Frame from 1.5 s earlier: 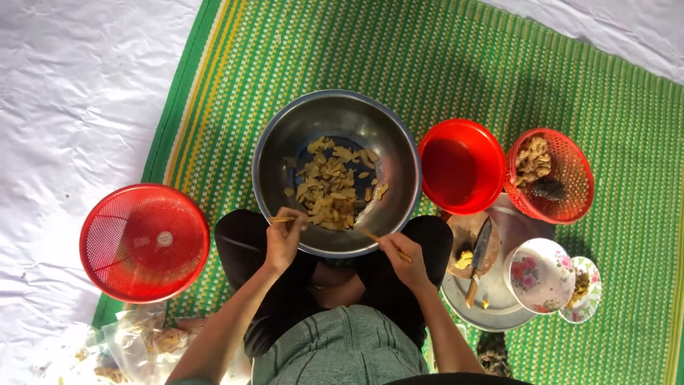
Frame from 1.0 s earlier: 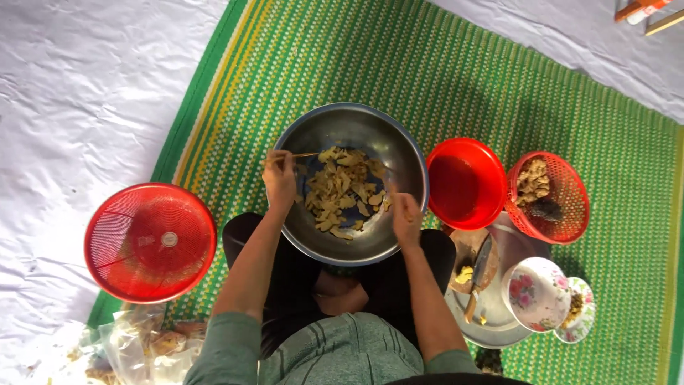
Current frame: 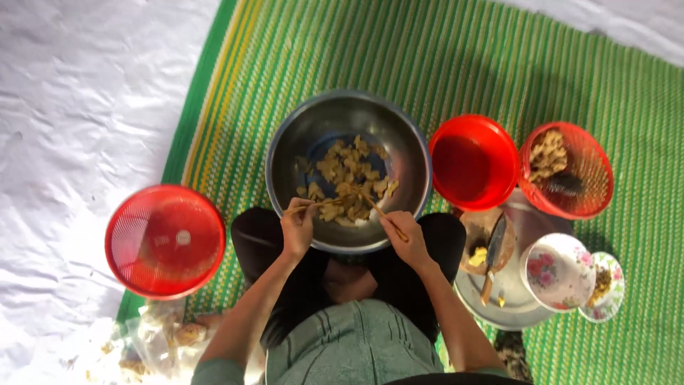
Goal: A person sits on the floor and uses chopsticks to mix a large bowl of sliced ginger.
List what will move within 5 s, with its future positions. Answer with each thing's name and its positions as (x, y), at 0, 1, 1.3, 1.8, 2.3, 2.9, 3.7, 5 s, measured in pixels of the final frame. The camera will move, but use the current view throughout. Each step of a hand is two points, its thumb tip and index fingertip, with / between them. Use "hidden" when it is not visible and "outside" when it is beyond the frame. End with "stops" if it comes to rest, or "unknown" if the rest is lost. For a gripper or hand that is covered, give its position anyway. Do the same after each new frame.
wooden chopstick: (315, 204) (287, 195) (313, 200) (310, 174) (315, 185) (277, 178) (310, 170) (305, 180)
wooden chopstick: (384, 216) (392, 210) (377, 216) (374, 175) (374, 208) (406, 197) (363, 198) (371, 187)
pile of sliced ginger: (349, 182) (348, 165) (348, 167) (354, 171) (359, 179) (355, 182) (357, 181) (349, 184)
left hand: (312, 206)/(313, 207) (284, 202)/(287, 200) (316, 198)/(317, 197) (318, 173)/(319, 172) (321, 192)/(325, 191) (280, 184)/(283, 182) (316, 164)/(316, 167) (307, 177)/(310, 176)
right hand: (382, 219)/(381, 220) (391, 219)/(392, 220) (370, 211)/(372, 213) (373, 182)/(376, 190) (374, 214)/(378, 219) (399, 197)/(400, 201) (362, 195)/(360, 201) (369, 180)/(365, 181)

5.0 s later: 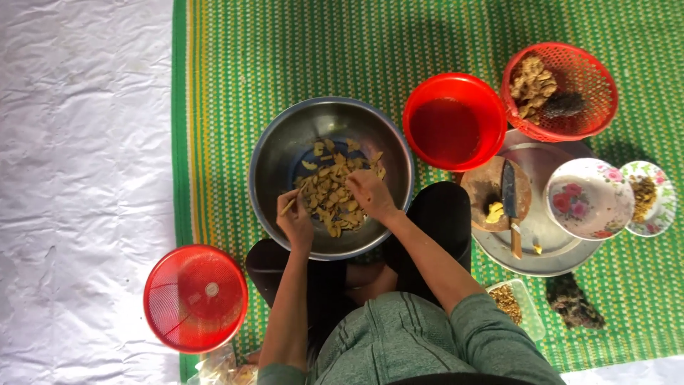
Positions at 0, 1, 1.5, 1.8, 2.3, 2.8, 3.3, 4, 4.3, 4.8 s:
wooden chopstick: (295, 198) (300, 208) (297, 204) (289, 213) (284, 207) (278, 183) (277, 194) (281, 192) (290, 206) (286, 205)
wooden chopstick: (356, 184) (362, 204) (359, 196) (395, 196) (391, 181) (388, 172) (393, 175) (360, 188) (398, 202) (386, 172)
left hand: (297, 194)/(298, 193) (307, 203)/(306, 203) (303, 195)/(303, 196) (293, 211)/(292, 212) (285, 207)/(284, 207) (279, 183)/(278, 184) (277, 191)/(277, 193) (280, 193)/(280, 194) (290, 207)/(290, 208) (290, 202)/(290, 203)
right hand: (351, 178)/(348, 181) (362, 206)/(366, 212) (360, 195)/(361, 203) (395, 190)/(397, 202) (393, 178)/(394, 191) (386, 164)/(385, 175) (395, 171)/(393, 180) (357, 182)/(363, 195) (398, 189)/(396, 203) (384, 164)/(384, 176)

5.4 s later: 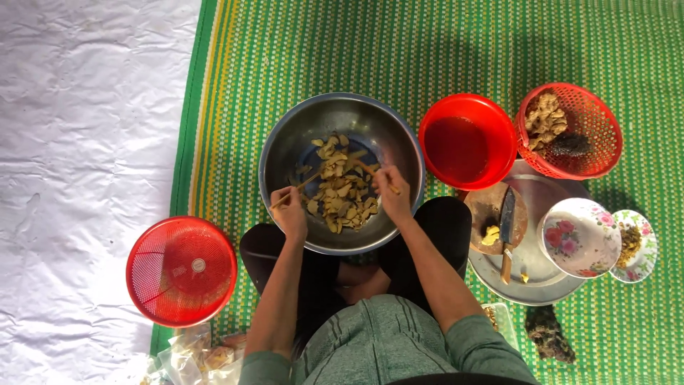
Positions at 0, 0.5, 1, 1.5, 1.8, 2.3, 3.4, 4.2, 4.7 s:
wooden chopstick: (294, 190) (283, 215) (300, 190) (287, 220) (275, 212) (284, 208) (280, 204) (293, 211) (286, 210)
wooden chopstick: (376, 174) (389, 198) (364, 184) (380, 217) (382, 191) (379, 199) (377, 182) (377, 203) (386, 194)
left hand: (294, 187)/(293, 188) (287, 212)/(284, 213) (302, 187)/(302, 187) (293, 216)/(292, 217) (277, 209)/(276, 210) (291, 199)/(291, 200) (285, 198)/(284, 200) (294, 209)/(292, 209) (291, 204)/(289, 205)
right hand: (380, 170)/(377, 178) (398, 191)/(394, 201) (367, 184)/(366, 193) (387, 207)/(385, 220) (388, 184)/(384, 196) (386, 188)/(381, 200) (385, 176)/(381, 187) (386, 191)/(384, 202) (393, 184)/(388, 195)

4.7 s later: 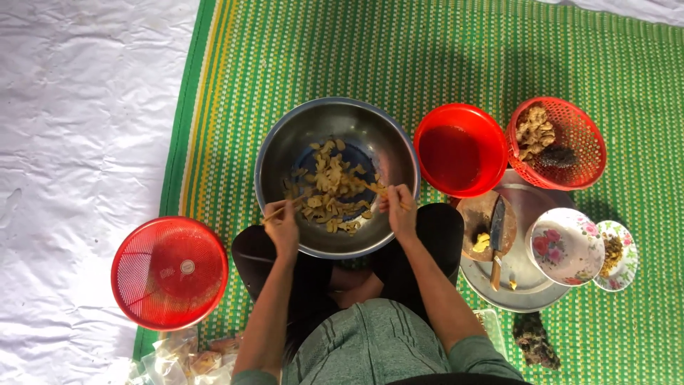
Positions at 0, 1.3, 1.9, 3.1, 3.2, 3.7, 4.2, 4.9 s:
wooden chopstick: (284, 207) (287, 190) (288, 200) (284, 194) (293, 193) (291, 209) (292, 200) (331, 209)
wooden chopstick: (385, 195) (380, 187) (378, 193) (372, 181) (369, 187) (379, 201) (381, 192) (342, 216)
left hand: (289, 202)/(288, 202) (291, 190)/(289, 190) (298, 193)/(296, 194) (286, 194)/(285, 194) (295, 190)/(295, 191) (296, 205)/(294, 206) (297, 197)/(295, 197) (342, 222)/(341, 215)
right hand: (391, 185)/(386, 195) (391, 181)/(386, 193) (384, 181)/(380, 194) (374, 177)/(372, 185) (369, 179)/(367, 187) (389, 191)/(384, 200) (387, 183)/(384, 193) (335, 229)/(337, 214)

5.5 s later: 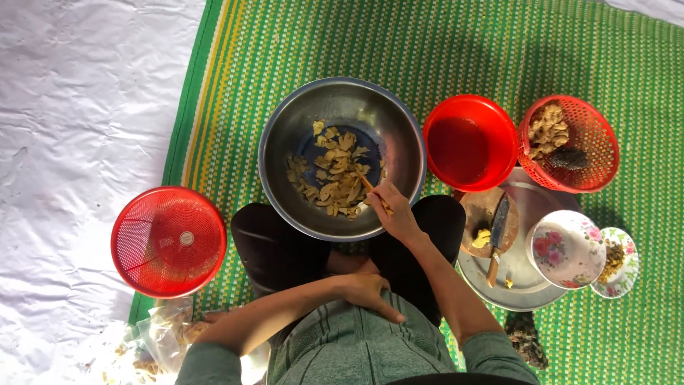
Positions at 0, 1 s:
wooden chopstick: (369, 187) (359, 210)
wooden chopstick: (372, 188) (361, 209)
left hand: (397, 319)/(384, 300) (307, 306)/(296, 304)
right hand: (369, 197)/(371, 196) (364, 215)/(362, 211)

